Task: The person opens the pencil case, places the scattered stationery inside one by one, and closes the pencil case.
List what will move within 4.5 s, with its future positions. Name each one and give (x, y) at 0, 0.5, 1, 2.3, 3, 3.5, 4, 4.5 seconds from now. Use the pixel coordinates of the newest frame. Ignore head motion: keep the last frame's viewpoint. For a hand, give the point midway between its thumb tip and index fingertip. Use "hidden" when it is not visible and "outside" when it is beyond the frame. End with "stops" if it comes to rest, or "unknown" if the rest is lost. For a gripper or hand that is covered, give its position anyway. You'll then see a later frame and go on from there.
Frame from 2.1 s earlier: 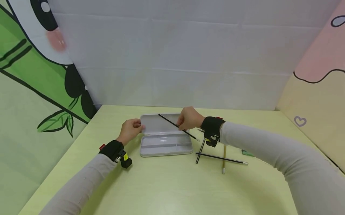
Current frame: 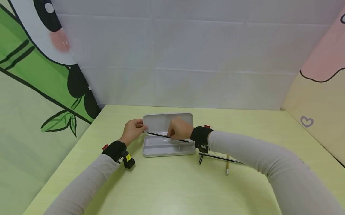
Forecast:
right hand: (165, 137) (164, 140) (165, 139) (165, 140) (165, 140) (167, 137) (178, 132) (198, 130)

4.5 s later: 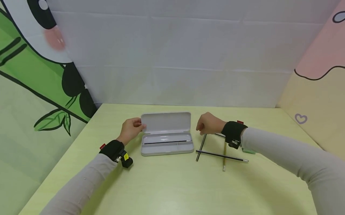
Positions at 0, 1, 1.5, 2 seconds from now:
black pencil: (222, 156) (218, 169) (217, 163) hidden
right hand: (194, 132) (208, 164) (206, 157) unknown

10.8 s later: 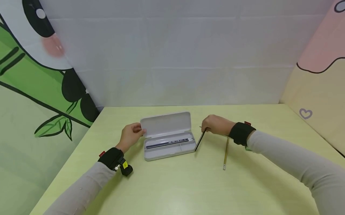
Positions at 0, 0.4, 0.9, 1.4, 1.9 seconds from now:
gray pencil case: (168, 137) (168, 138) (165, 142) (163, 145) hidden
black pencil: (204, 133) (194, 134) (174, 143) (160, 152) hidden
left hand: (141, 128) (139, 130) (137, 132) (134, 134) unknown
right hand: (199, 132) (191, 132) (179, 136) (172, 141) unknown

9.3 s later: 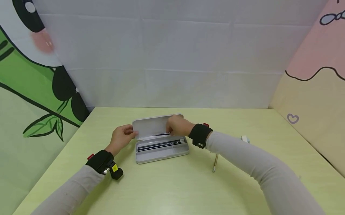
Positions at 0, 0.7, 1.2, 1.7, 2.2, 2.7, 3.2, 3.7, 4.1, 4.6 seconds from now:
black pencil: (177, 133) (168, 136) (162, 140) (161, 141) (161, 141) (159, 143) stops
yellow pencil: (217, 158) (217, 158) (217, 158) (217, 158) (217, 158) (217, 158) (217, 158) (217, 158) (217, 158) (205, 170)
right hand: (165, 133) (158, 137) (152, 141) (150, 142) (150, 143) (162, 140) (187, 138) (203, 143) (211, 146) (212, 151)

